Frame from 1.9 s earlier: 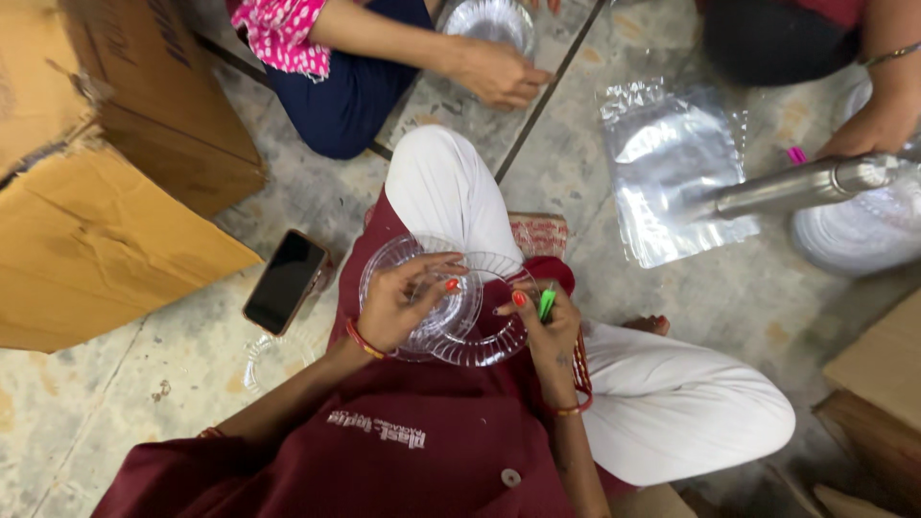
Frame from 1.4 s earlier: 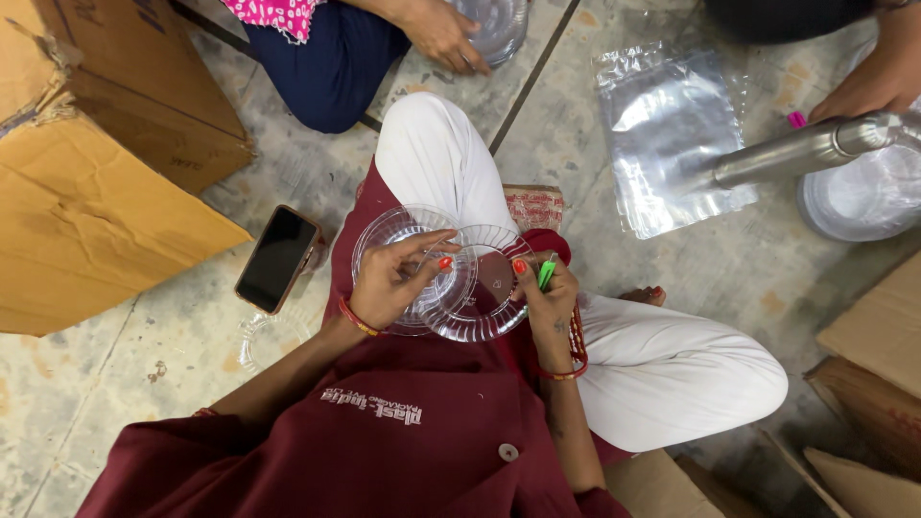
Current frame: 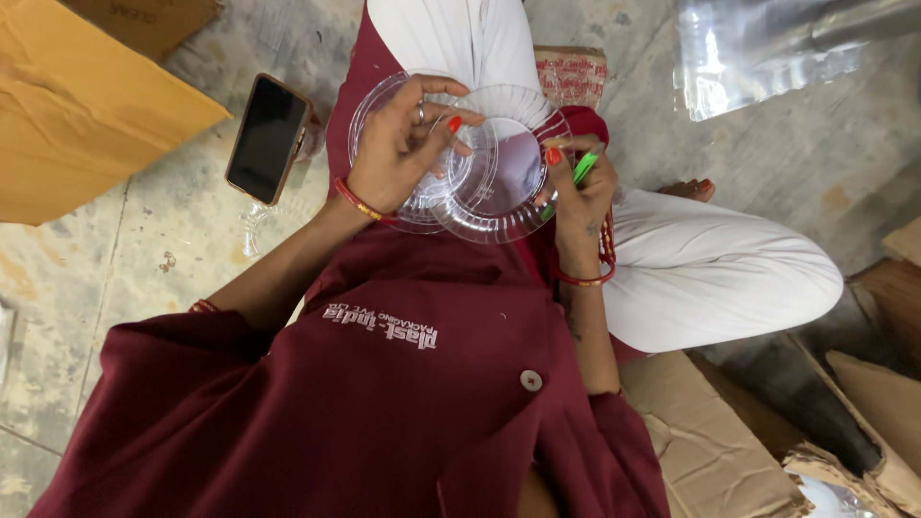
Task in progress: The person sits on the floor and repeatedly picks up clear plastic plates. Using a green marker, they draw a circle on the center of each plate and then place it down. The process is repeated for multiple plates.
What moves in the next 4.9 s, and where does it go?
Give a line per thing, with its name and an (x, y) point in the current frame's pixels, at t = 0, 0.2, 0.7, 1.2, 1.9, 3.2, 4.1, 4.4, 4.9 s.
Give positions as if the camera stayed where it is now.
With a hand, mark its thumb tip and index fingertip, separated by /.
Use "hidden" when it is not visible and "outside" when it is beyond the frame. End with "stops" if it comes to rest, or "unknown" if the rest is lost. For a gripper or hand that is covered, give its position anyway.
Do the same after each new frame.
green pen-like tool: (577, 176) (582, 174) (657, 189) (615, 183) (627, 184) (623, 184) (587, 173) (666, 201) (656, 219)
clear plastic plate: (498, 163) (504, 163) (536, 160) (591, 140) (610, 143) (619, 133) (619, 130) (600, 132) (586, 142)
left hand: (445, 127)/(457, 90) (450, 124)/(455, 90) (497, 154)/(537, 97) (532, 154)/(587, 117) (571, 163)/(628, 141) (596, 187)/(643, 133) (576, 139)/(637, 111) (566, 118)/(624, 57) (551, 123)/(597, 66)
right hand: (553, 154)/(554, 146) (559, 152)/(559, 146) (680, 166)/(682, 135) (641, 173)/(610, 157) (575, 198)/(605, 177) (570, 185)/(597, 171) (572, 160)/(574, 155) (669, 205)/(627, 199) (697, 213)/(641, 215)

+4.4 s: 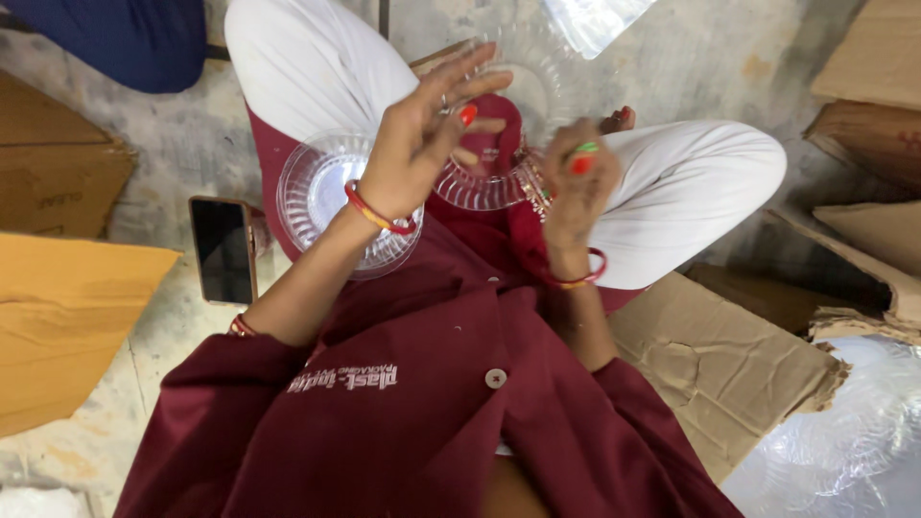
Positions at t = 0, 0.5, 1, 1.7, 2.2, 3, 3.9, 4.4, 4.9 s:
green pen-like tool: (584, 151) (584, 170) (563, 180) (556, 170) (560, 172) (601, 147) (589, 147) (585, 161) (677, 139)
clear plastic plate: (497, 118) (495, 129) (489, 117) (484, 93) (486, 96) (494, 104) (498, 104) (504, 108) (645, 47)
left hand: (462, 119)/(483, 46) (455, 128)/(471, 60) (429, 99)/(430, 46) (440, 101)/(439, 28) (445, 101)/(445, 33) (449, 114)/(456, 45) (447, 114)/(458, 56) (406, 81)/(465, 59) (240, 152)/(226, 139)
right hand: (585, 156)/(554, 162) (613, 151)/(573, 171) (510, 186)/(551, 189) (512, 168)/(533, 178) (530, 157)/(531, 172) (606, 121)/(608, 101) (566, 138)/(585, 92) (570, 130)/(594, 92) (684, 95)/(734, 64)

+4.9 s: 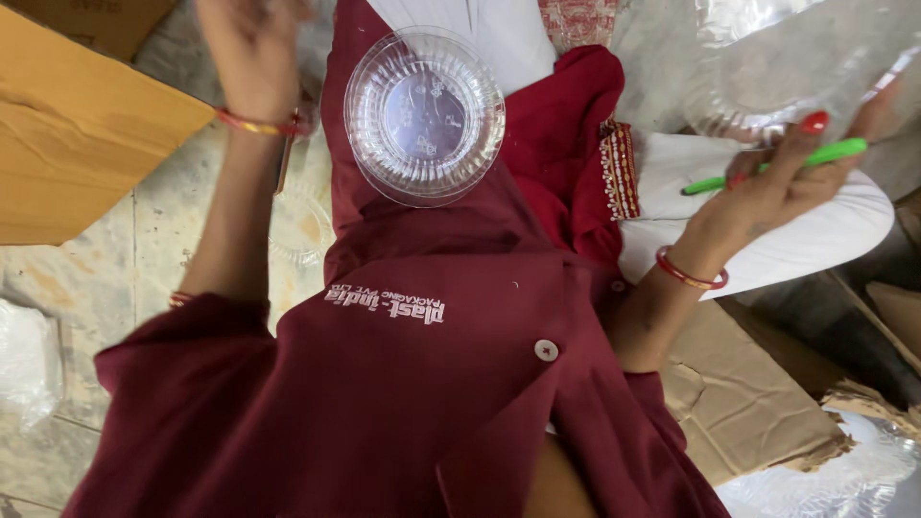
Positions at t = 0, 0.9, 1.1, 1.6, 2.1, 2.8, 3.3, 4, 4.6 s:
green pen-like tool: (777, 165) (671, 156) (658, 159) (624, 153) (609, 139) (626, 154) (628, 150) (633, 112) (624, 116)
clear plastic plate: (792, 50) (602, 83) (585, 91) (543, 103) (504, 100) (551, 80) (559, 77) (580, 63) (595, 48)
left hand: (309, 18)/outside (361, 58)/(358, 24) (349, 47)/(349, 15) (356, 47)/(340, 10) (419, 44)/(435, 4) (515, 95)/(530, 47) (516, 94)/(536, 54) (514, 59)/(574, 24) (540, 45)/(599, 15)
right hand: (811, 120)/(879, 104) (659, 120)/(686, 80) (642, 125)/(666, 81) (603, 127)/(622, 79) (583, 130)/(606, 67) (611, 124)/(623, 88) (614, 124)/(627, 88) (592, 102)/(608, 115) (573, 90)/(599, 120)

